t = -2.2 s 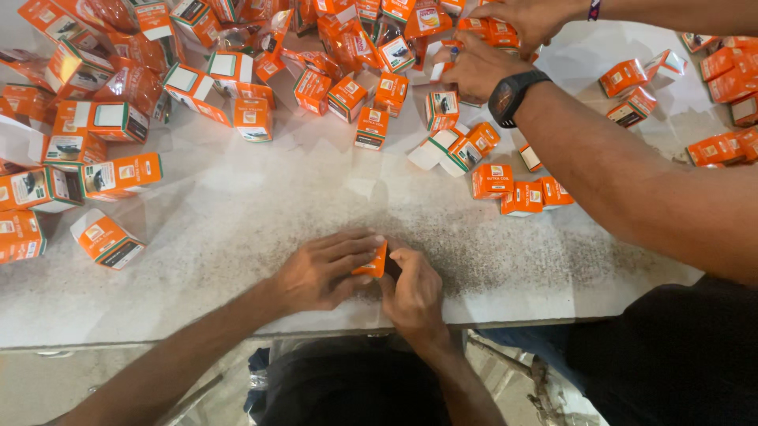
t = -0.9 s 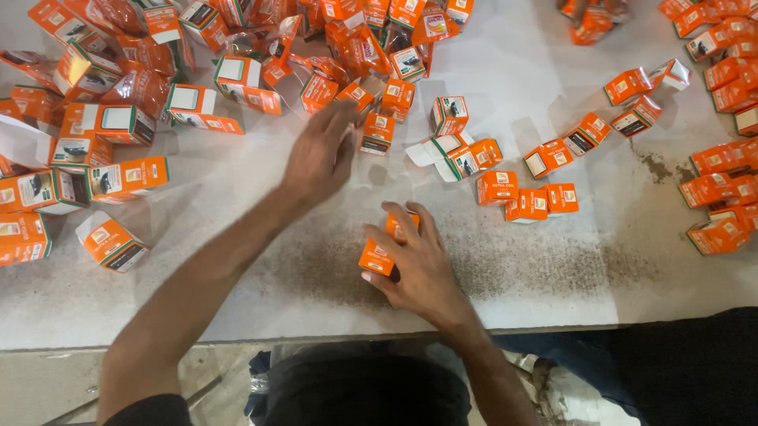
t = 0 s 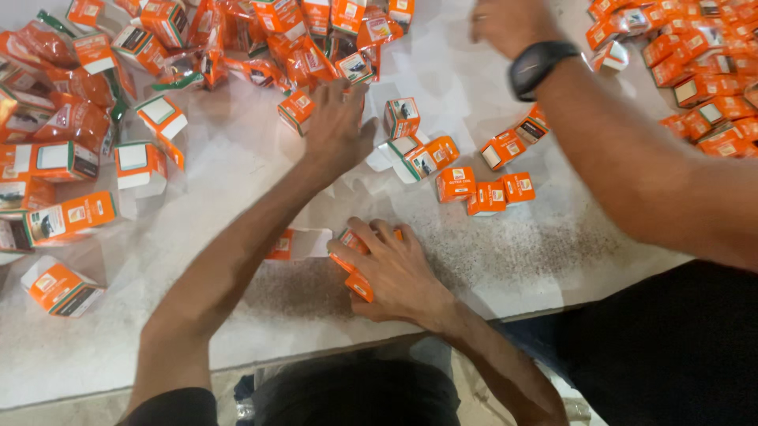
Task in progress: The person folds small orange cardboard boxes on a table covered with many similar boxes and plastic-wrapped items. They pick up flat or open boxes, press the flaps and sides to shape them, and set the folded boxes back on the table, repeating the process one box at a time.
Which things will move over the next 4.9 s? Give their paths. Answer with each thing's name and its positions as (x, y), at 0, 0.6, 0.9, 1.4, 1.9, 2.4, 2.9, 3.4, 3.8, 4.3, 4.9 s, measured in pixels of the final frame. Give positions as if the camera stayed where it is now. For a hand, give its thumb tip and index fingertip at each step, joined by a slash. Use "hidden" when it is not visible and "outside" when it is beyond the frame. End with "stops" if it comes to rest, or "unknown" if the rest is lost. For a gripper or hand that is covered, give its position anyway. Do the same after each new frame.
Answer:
small orange cardboard box: (288, 245) (338, 241) (384, 236) (385, 213) (367, 210) (351, 259) (349, 259) (352, 257) (349, 266) (346, 266) (352, 275)
orange plastic-wrapped item: hidden hidden (271, 154) (234, 164) (249, 226) (333, 262) (337, 261) (342, 257) (345, 265) hidden hidden
left hand: (374, 121)/(365, 86) (360, 221)/(341, 170) (363, 280)/(368, 225) (283, 201)/(276, 171) (264, 241)/(256, 211) (334, 305)/(345, 286) (341, 291)/(354, 267) (356, 266)/(351, 248) (345, 257)/(337, 253) (339, 258)/(345, 261) (339, 295)/(342, 274)
right hand: (361, 296)/(334, 248) (422, 214)/(449, 170) (364, 269)/(389, 216) (368, 242)/(413, 201) (358, 237)/(377, 191) (349, 297)/(361, 259) (346, 293)/(359, 256) (346, 292)/(369, 249) (347, 290)/(371, 255) (351, 287)/(352, 263) (356, 294)/(372, 249)

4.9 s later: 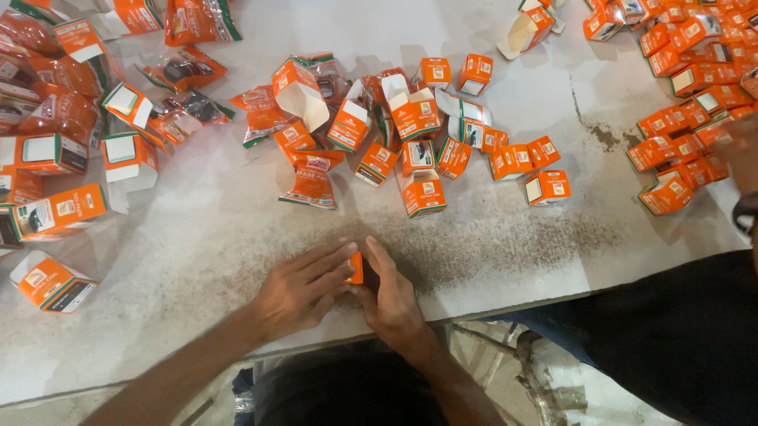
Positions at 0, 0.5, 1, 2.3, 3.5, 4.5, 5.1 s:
small orange cardboard box: (354, 267) (365, 275) (591, 171) stops
small orange cardboard box: (422, 194) (422, 194) (421, 192) (367, 256) (358, 263) (366, 265) (499, 176)
small orange cardboard box: (377, 163) (377, 163) (377, 163) (377, 163) (377, 163) (377, 163) (393, 197)
orange plastic-wrapped item: (310, 179) (310, 179) (320, 161) (360, 259) (349, 264) hidden hidden
left hand: (341, 288)/(344, 267) (348, 310)/(366, 282) (336, 189)/(312, 168) (362, 283)/(366, 262) (335, 272)/(354, 262) (354, 292)/(355, 276) (365, 166)/(391, 142)
right hand: (357, 287)/(374, 242) (365, 284)/(378, 241) (421, 193)/(444, 174) (360, 288)/(376, 245) (379, 292)/(369, 254) (367, 283)/(387, 253) (420, 240)/(473, 203)

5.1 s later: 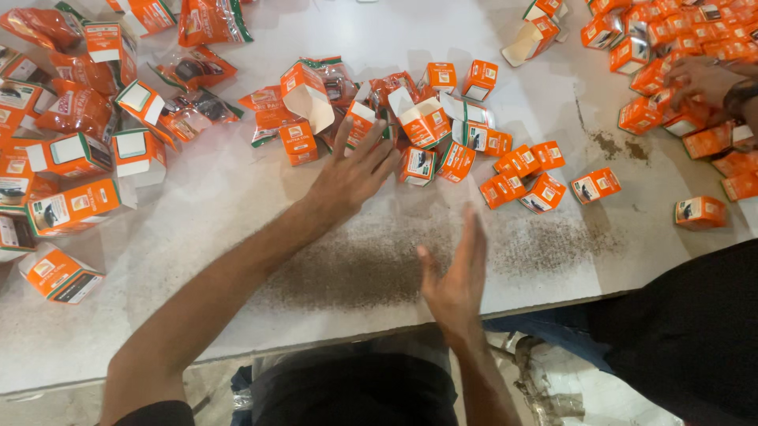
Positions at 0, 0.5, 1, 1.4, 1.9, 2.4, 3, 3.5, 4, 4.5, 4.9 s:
small orange cardboard box: (393, 200) (405, 229) (381, 240) (370, 250) (372, 249) (372, 246) (369, 251) (363, 256) (367, 270) (368, 267) (419, 219)
small orange cardboard box: (359, 122) (359, 122) (357, 164) (350, 185) (350, 185) (339, 187) (349, 135) stops
orange plastic-wrapped item: hidden (334, 111) (331, 145) (339, 257) (372, 257) (376, 257) (367, 258) hidden hidden hidden hidden
open orange cardboard box: (306, 95) (291, 72) (261, 49) stops
small orange cardboard box: (298, 142) (277, 119) (260, 101) stops
orange plastic-wrapped item: (269, 111) (250, 93) (221, 73) stops
left hand: (369, 172)/(396, 149) (320, 147)/(323, 114) (329, 173)/(333, 149) (332, 273)/(327, 257) (356, 278)/(371, 247) (370, 269)/(373, 249) (375, 258)/(369, 230) (356, 255)/(364, 248) (358, 297)/(370, 260) (348, 297)/(364, 276) (348, 201)/(348, 174)
right hand: (420, 247)/(475, 212) (399, 254)/(421, 214) (376, 265)/(400, 228) (366, 270)/(381, 237) (374, 275)/(382, 240) (371, 280)/(383, 241) (369, 279)/(390, 247) (391, 280)/(381, 245) (382, 275)/(385, 256) (370, 280)/(387, 255) (416, 235)/(434, 199)

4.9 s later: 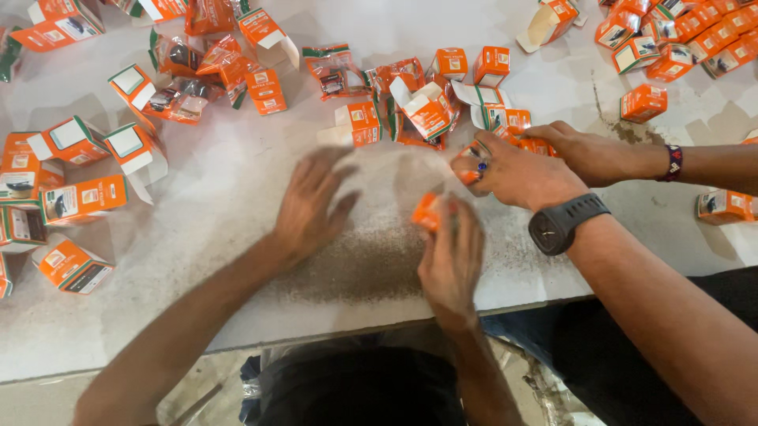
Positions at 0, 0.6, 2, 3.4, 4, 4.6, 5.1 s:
small orange cardboard box: (429, 213) (453, 196) (453, 196) (453, 196) (461, 189) (617, 179) (617, 179)
small orange cardboard box: (358, 123) (406, 233) (375, 249) (372, 252) (427, 206) (582, 164) (582, 164)
small orange cardboard box: (431, 111) (431, 111) (431, 111) (431, 111) (431, 111) (513, 162) (435, 214)
orange plastic-wrapped item: hidden hidden (453, 57) (453, 57) (453, 57) (453, 57) (430, 134)
left hand: (356, 194)/(356, 166) (387, 183)/(394, 172) (369, 258)/(369, 239) (359, 269)/(364, 255) (371, 186)/(370, 164) (476, 170)/(527, 133) (410, 136)/(432, 119)
right hand: (425, 229)/(445, 192) (397, 253)/(410, 219) (369, 275)/(379, 237) (371, 264)/(388, 249) (422, 222)/(438, 184) (494, 195)/(497, 173) (413, 251)/(430, 217)

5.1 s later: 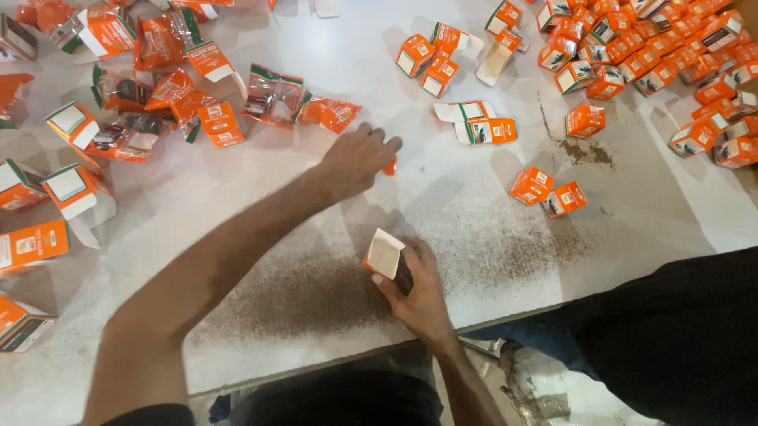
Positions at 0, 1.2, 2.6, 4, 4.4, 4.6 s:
small orange cardboard box: (384, 254) (346, 269) (342, 278) (481, 163) stops
small orange cardboard box: (73, 125) (73, 125) (73, 125) (306, 208) (349, 257) (354, 261)
orange plastic-wrapped item: (387, 162) (331, 274) hidden hidden hidden hidden
orange plastic-wrapped item: (329, 114) (329, 114) (329, 114) (329, 114) (331, 120) (341, 141)
left hand: (370, 163)/(390, 146) (342, 282)/(339, 268) (333, 299)/(340, 277) (291, 235)/(306, 167) (311, 124)/(341, 91) (325, 143)/(348, 126)
right hand: (376, 278)/(391, 244) (341, 292)/(354, 260) (346, 291)/(364, 250) (341, 278)/(391, 215) (349, 278)/(372, 242) (350, 283)/(366, 235)

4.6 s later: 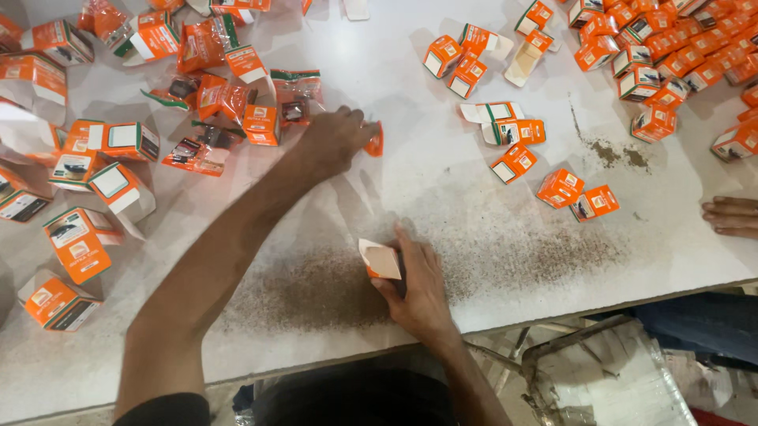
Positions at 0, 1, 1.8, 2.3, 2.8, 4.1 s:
small orange cardboard box: (380, 259) (368, 277) (367, 270) (365, 269) (366, 280) (496, 182)
small orange cardboard box: (120, 189) (120, 189) (120, 189) (120, 189) (120, 189) (290, 256)
orange plastic-wrapped item: (372, 140) (370, 286) (365, 268) hidden hidden hidden
left hand: (353, 142)/(376, 126) (355, 305)/(365, 276) (366, 259)/(362, 255) (357, 260)/(365, 263) (364, 311)/(372, 275) (282, 267)/(278, 243)
right hand: (375, 280)/(392, 234) (372, 295)/(373, 257) (373, 293)/(382, 259) (378, 287)/(372, 256) (381, 288)/(387, 269) (325, 298)/(352, 230)

